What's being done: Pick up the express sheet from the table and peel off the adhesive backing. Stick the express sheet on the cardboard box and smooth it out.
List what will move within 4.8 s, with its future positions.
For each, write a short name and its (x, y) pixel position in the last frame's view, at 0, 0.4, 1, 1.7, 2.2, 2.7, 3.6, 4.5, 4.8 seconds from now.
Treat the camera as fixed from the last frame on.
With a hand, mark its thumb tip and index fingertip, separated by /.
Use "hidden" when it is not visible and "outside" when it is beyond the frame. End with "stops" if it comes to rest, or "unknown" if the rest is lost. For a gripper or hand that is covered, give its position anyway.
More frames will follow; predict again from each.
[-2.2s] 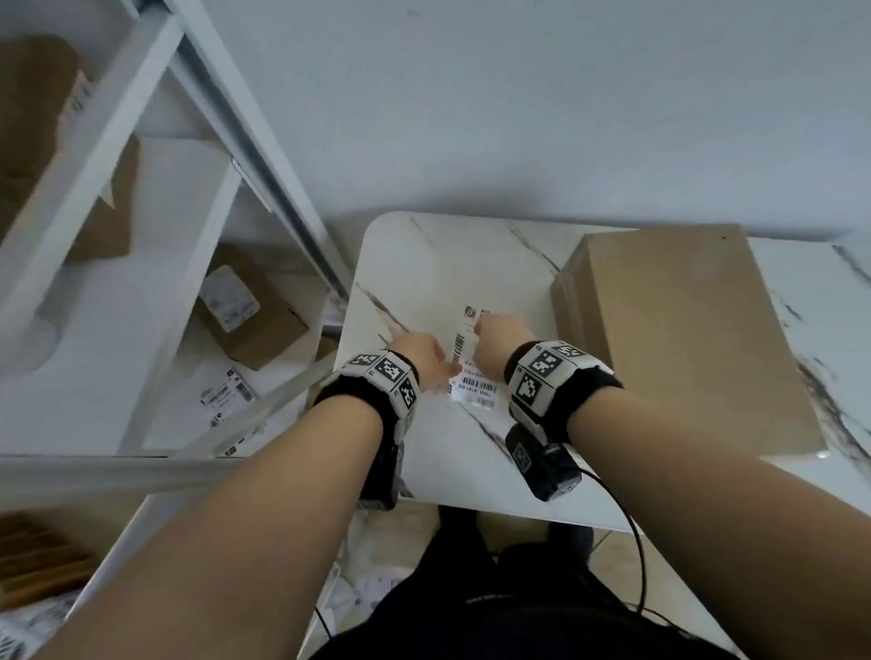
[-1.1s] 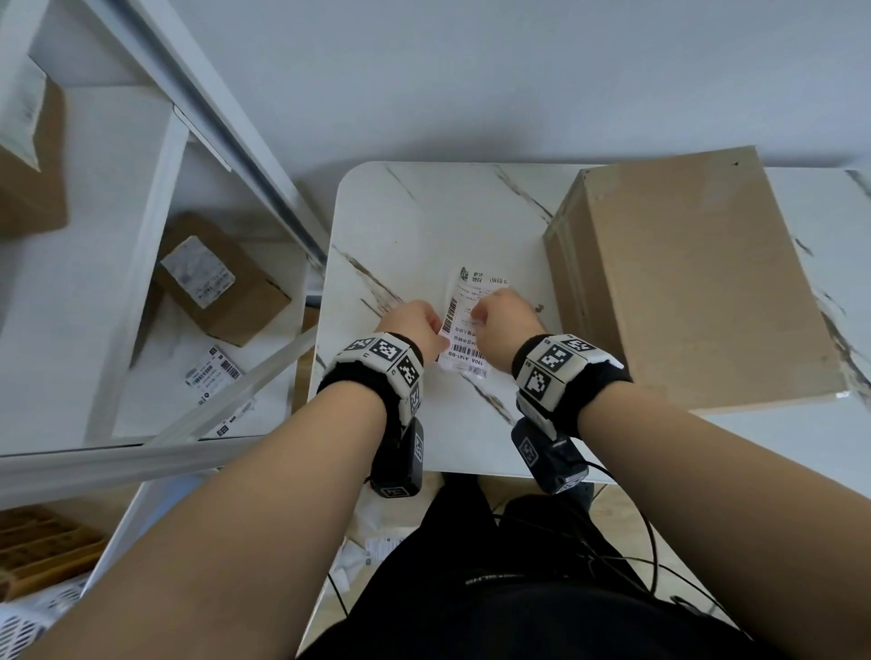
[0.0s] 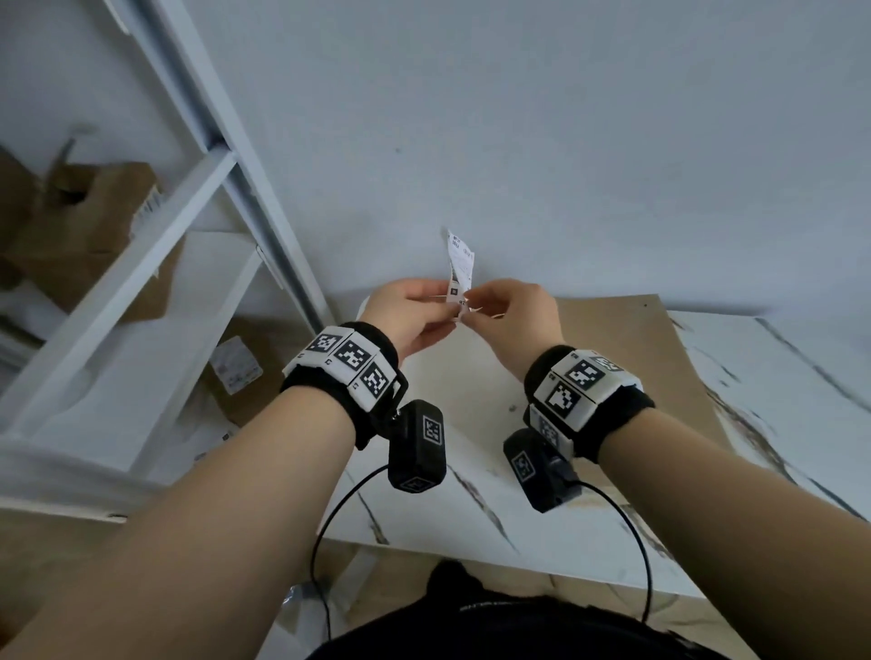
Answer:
white printed express sheet: (460, 269) (472, 271) (482, 293) (518, 283) (523, 281) (529, 303) (646, 350) (628, 375) (628, 376)
translucent white backing paper: hidden hidden hidden (448, 331) (404, 340) (430, 353) (489, 382) stops
left hand: (457, 309)/(462, 287) (482, 296)/(480, 286) (495, 300)/(488, 292) (399, 352)/(422, 340) (424, 383)/(429, 377) (512, 281)/(505, 282) (627, 339)/(608, 305) (612, 404)/(594, 356) (610, 405)/(595, 356)
right hand: (464, 308)/(465, 295) (489, 302)/(481, 295) (485, 310)/(483, 304) (556, 259)/(541, 265) (559, 259)/(546, 261) (559, 247)/(549, 252) (676, 365)/(662, 350) (663, 383)/(654, 366) (661, 383)/(650, 366)

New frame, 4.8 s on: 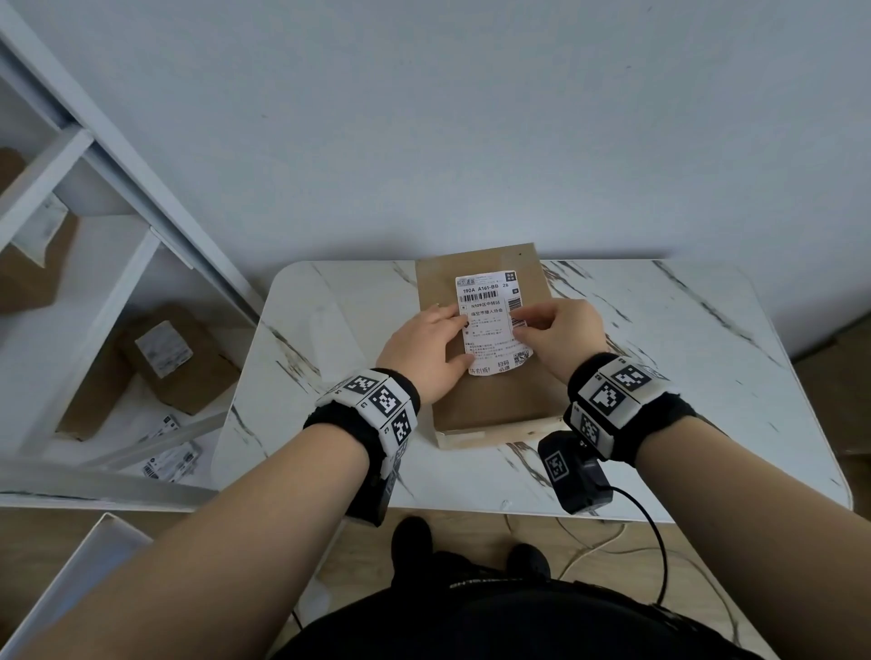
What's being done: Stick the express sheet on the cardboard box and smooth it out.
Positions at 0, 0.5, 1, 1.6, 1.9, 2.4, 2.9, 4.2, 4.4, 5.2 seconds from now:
left hand: (472, 351)/(465, 307) (475, 347)/(464, 304) (475, 348)/(464, 304) (475, 355)/(464, 308) (478, 359)/(470, 313) (480, 363)/(473, 318) stops
right hand: (519, 326)/(514, 311) (521, 328)/(513, 310) (518, 328)/(511, 309) (518, 331)/(511, 313) (518, 330)/(512, 313) (514, 335)/(510, 314) (511, 346)/(517, 317) (511, 296)/(516, 300) stops

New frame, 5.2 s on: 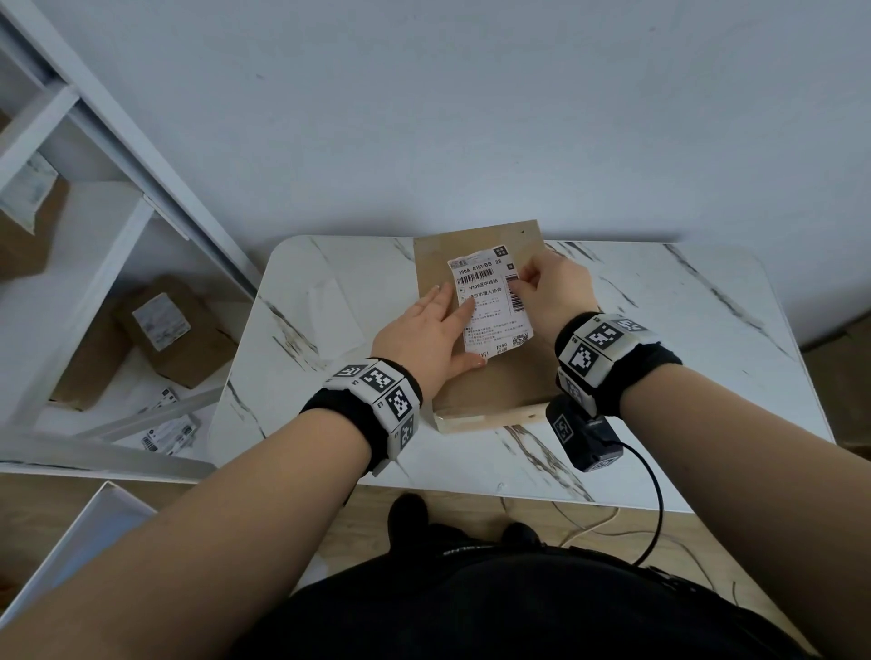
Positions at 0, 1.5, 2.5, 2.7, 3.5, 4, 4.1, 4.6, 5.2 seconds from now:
left hand: (484, 349)/(471, 287) (486, 348)/(471, 294) (486, 355)/(472, 293) (487, 356)/(473, 294) (478, 337)/(473, 296) (480, 337)/(469, 262) stops
right hand: (516, 276)/(522, 279) (485, 349)/(482, 341) (495, 353)/(525, 330) (508, 350)/(523, 329) (517, 296)/(528, 296) (479, 296)/(475, 279) (473, 311)/(465, 260) (494, 302)/(500, 246) (513, 341)/(508, 293)

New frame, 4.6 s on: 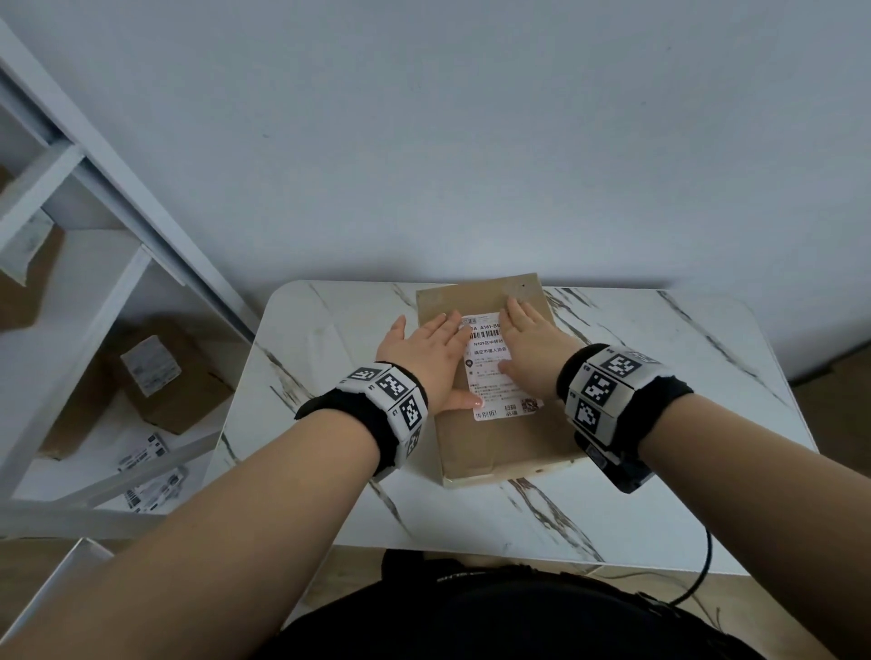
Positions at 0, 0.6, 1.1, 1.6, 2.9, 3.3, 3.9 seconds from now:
left hand: (485, 393)/(467, 318) (486, 394)/(470, 321) (497, 373)/(482, 314) (501, 417)/(488, 357) (514, 467)/(491, 400) (492, 440)/(495, 397) (469, 431)/(419, 340)
right hand: (499, 357)/(503, 300) (519, 400)/(512, 348) (514, 398)/(511, 364) (508, 405)/(502, 357) (525, 446)/(526, 384) (496, 375)/(476, 334) (500, 379)/(534, 295)

